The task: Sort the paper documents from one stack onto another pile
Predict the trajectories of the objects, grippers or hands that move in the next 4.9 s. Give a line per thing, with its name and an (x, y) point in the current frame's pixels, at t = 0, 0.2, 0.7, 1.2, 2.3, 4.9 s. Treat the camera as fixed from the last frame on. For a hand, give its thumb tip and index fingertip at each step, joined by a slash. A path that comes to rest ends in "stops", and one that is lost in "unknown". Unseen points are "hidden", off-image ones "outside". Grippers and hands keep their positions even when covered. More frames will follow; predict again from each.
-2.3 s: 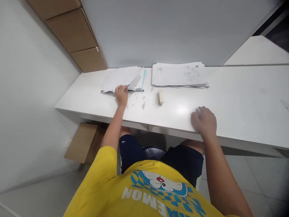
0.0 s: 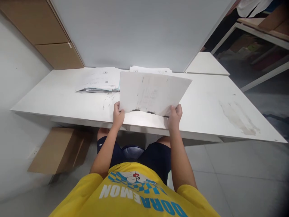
white sheaf of papers with a dark ragged edge: (151, 93) (148, 94) (152, 115) (150, 118) hidden (152, 73)
left hand: (124, 110)/(121, 102) (122, 108)/(118, 103) (115, 122)/(114, 120) (117, 131)/(119, 129) (130, 115)/(133, 109) (133, 108)/(137, 101)
right hand: (171, 106)/(171, 105) (168, 106)/(167, 104) (175, 117)/(175, 116) (175, 124)/(175, 124) unknown

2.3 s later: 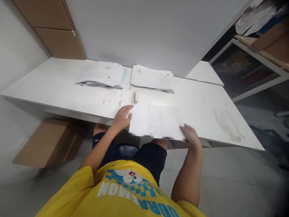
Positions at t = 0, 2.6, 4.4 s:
left hand: (130, 112)/(134, 106) (133, 106)/(138, 99) outside

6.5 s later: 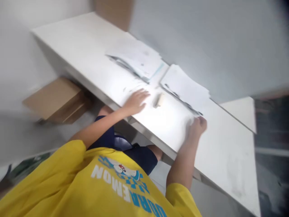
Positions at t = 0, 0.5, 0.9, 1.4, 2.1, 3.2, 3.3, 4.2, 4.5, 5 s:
white certificate with round stamp and QR code: (135, 55) (135, 55) (135, 55) (129, 52) (152, 43) (165, 122) (167, 127) (164, 144) (164, 146) (165, 127)
left hand: (145, 103)/(152, 95) (141, 67)/(141, 61) (143, 70)/(140, 61) (142, 67)/(141, 61) (136, 43)/(136, 50) (165, 148)/(169, 141) (157, 138)/(160, 133) (148, 129)/(138, 132) (147, 130)/(138, 133) (147, 108)/(151, 100)
right hand: (195, 114)/(195, 112) (196, 113)/(195, 111) (195, 114)/(195, 112) (196, 113)/(195, 111) (195, 114)/(193, 112) (180, 154)/(180, 149) (184, 158)/(184, 153) (185, 166)/(190, 160) (185, 168)/(188, 165) (188, 144)/(191, 140)

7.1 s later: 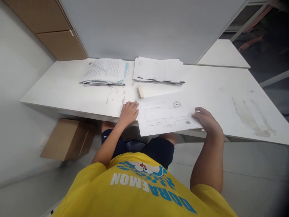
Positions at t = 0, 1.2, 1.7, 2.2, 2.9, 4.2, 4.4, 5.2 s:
white certificate with round stamp and QR code: (168, 113) (170, 109) (174, 109) (163, 92) (150, 72) (154, 70) stops
left hand: (137, 110)/(139, 105) (143, 95)/(144, 87) (143, 95)/(144, 87) (147, 97)/(146, 88) (146, 98)/(145, 89) stops
right hand: (192, 115)/(192, 111) (193, 115)/(193, 111) (200, 115)/(202, 112) unknown

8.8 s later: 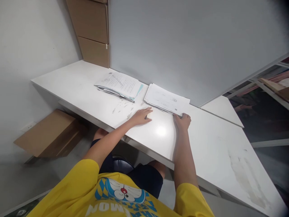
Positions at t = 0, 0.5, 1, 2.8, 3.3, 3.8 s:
white text document with diagonal watermark: (119, 83) (119, 83) (119, 83) (121, 81) (122, 84) (125, 124)
left hand: (151, 120)/(154, 111) (151, 120)/(154, 111) (153, 120)/(154, 111) (125, 90)/(120, 95) (127, 90)/(122, 95) (130, 142)/(133, 140)
right hand: (174, 114)/(181, 113) (174, 114)/(181, 113) (175, 114)/(181, 113) (181, 119)/(180, 117) unknown

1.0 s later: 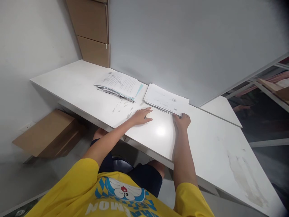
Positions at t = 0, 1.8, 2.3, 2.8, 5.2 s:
white text document with diagonal watermark: (119, 83) (121, 81) (121, 84) (125, 124) (158, 143)
white sheet with round stamps and QR code: hidden hidden hidden (114, 99) (120, 103)
left hand: (152, 120)/(154, 111) (125, 90)/(120, 94) (127, 90)/(121, 95) (130, 142)/(133, 140) (135, 120)/(131, 121)
right hand: (174, 114)/(180, 113) (180, 119)/(179, 117) unknown

